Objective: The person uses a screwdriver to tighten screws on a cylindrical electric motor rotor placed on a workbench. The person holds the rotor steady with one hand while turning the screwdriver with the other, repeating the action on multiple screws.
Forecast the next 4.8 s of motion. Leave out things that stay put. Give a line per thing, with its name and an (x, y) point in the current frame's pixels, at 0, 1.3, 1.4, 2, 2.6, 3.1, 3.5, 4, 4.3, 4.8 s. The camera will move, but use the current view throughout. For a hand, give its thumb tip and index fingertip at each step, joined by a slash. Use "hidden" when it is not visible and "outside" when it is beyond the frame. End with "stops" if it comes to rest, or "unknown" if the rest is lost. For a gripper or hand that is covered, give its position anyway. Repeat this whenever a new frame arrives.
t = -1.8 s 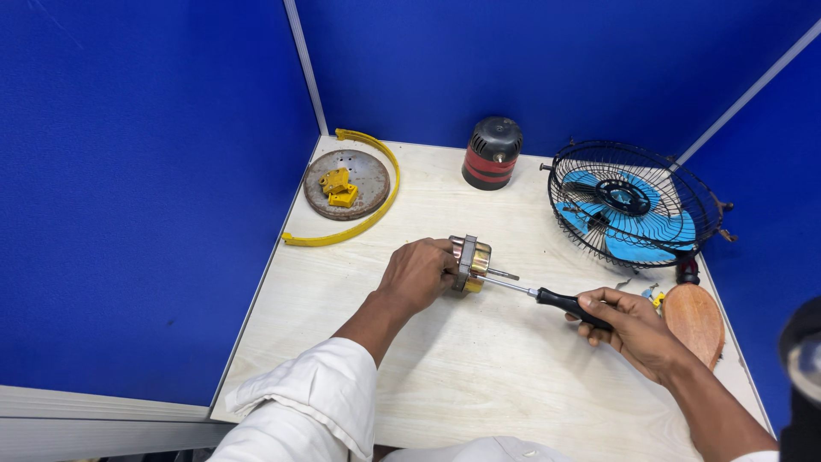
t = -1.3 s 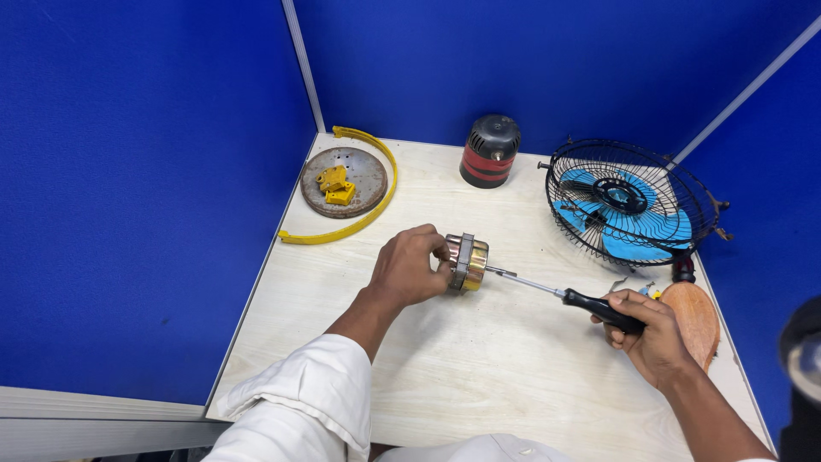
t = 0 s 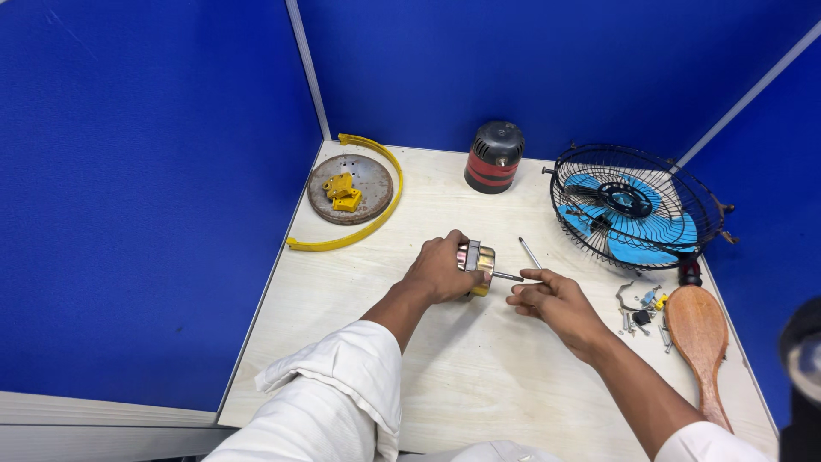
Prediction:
cylindrical metal motor: (473, 267) (478, 284) stops
black-handled screwdriver: (539, 268) (549, 291) stops
left hand: (488, 280)/(465, 247) (476, 322)/(469, 289) (477, 323)/(470, 287) (472, 321)/(470, 279) (474, 319)/(472, 279) (471, 315)/(480, 275) (481, 316)/(484, 272) (476, 317)/(476, 268) stops
right hand: (523, 293)/(520, 274) (497, 318)/(493, 294) (505, 316)/(501, 292) (637, 332)/(638, 317) (632, 343)/(638, 329) (617, 341)/(625, 331) (616, 343)/(616, 337) (618, 348)/(624, 345) (621, 350)/(622, 347) (612, 342)/(618, 333)

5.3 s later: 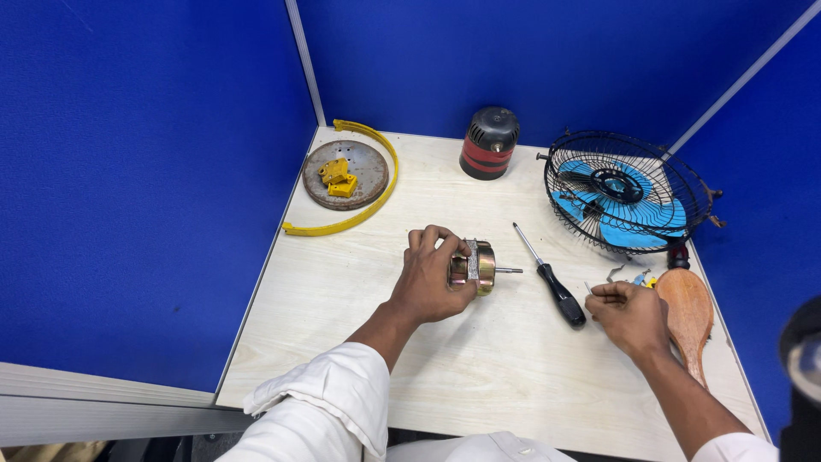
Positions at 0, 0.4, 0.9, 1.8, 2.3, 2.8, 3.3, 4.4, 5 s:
long silver screw: (589, 289) (547, 274) (490, 253) (485, 266) (478, 284) (476, 282) (473, 280) stops
left hand: (472, 290)/(465, 254) (479, 283)/(470, 262) (484, 284)/(484, 272) (451, 278)/(448, 275) (453, 286)/(447, 281) (452, 288)/(447, 284) (451, 286)/(446, 283) (459, 278)/(453, 274) (457, 278)/(453, 275)
right hand: (589, 305)/(595, 297) (537, 273)/(536, 271) (495, 264)/(492, 263) (489, 275)/(484, 268) (488, 291)/(484, 281) (483, 288)/(483, 274) (487, 285)/(485, 275) (484, 287)/(486, 279) (539, 286)/(535, 274)

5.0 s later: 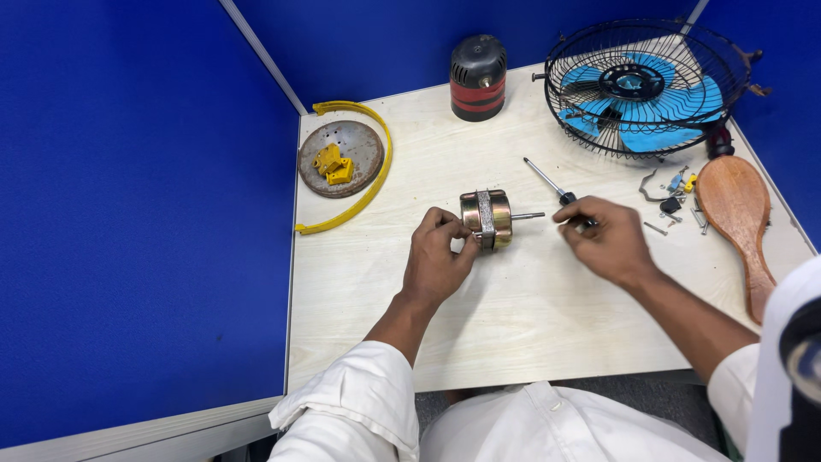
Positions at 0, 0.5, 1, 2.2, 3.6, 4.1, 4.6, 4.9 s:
black-handled screwdriver: (567, 199) (567, 199) (567, 199) (566, 211) (588, 240) (581, 250) stops
right hand: (562, 225)/(555, 214) (648, 237)/(632, 220) (643, 241)/(627, 220) (591, 238)/(599, 216) (636, 257)/(622, 244) (629, 267)/(615, 253) (624, 267)/(611, 250) (623, 267)/(612, 245)

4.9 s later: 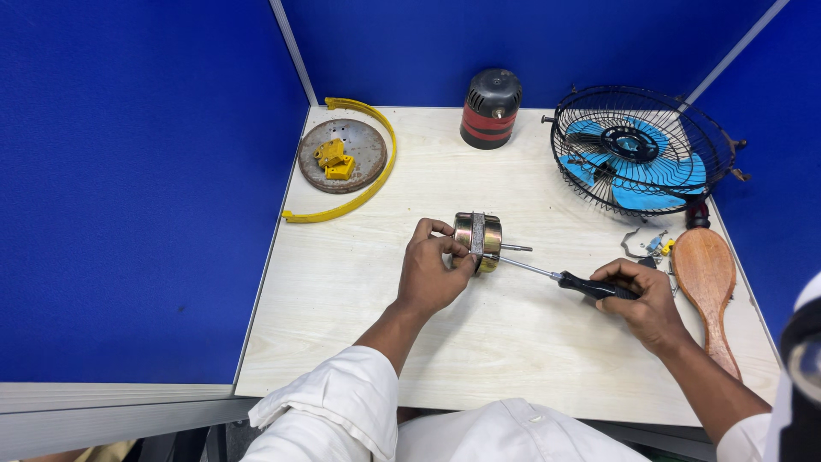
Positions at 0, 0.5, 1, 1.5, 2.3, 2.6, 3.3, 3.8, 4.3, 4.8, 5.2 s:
black-handled screwdriver: (567, 280) (567, 274) (564, 278) (562, 280) (564, 277) (565, 275) (568, 275) (567, 272) (570, 263) (571, 259) (572, 255)
right hand: (599, 307)/(592, 284) (615, 267)/(596, 283) (612, 270)/(595, 284) (606, 283)/(594, 285) (611, 268)/(595, 283) (606, 275)/(597, 276) (613, 281)/(603, 273) (613, 277)/(605, 270) (615, 261)/(602, 262) (610, 264)/(601, 258) (612, 256)/(602, 249)

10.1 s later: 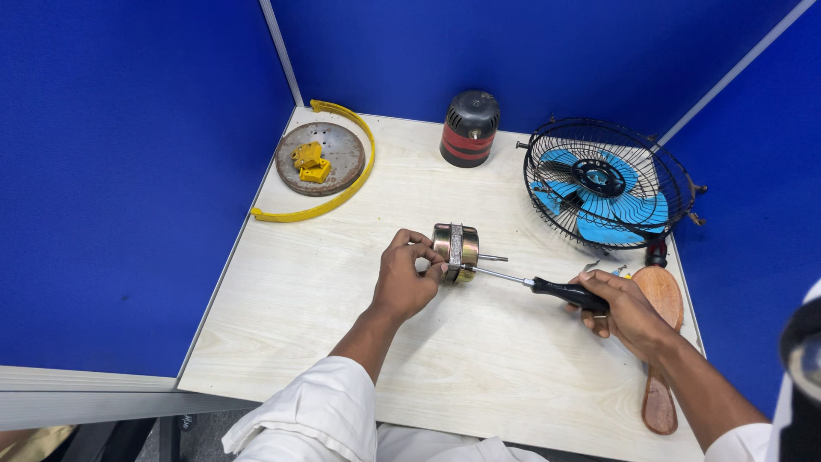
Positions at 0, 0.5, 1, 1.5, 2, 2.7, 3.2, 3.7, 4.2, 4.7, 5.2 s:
right hand: (587, 279)/(573, 294) (584, 276)/(572, 291) (584, 275)/(572, 294) (582, 274)/(572, 296) (575, 292)/(570, 287) (573, 299)/(567, 284) (578, 279)/(568, 289) (585, 278)/(572, 298) (584, 276)/(575, 300) (581, 283)/(569, 287) (580, 285)/(568, 284)

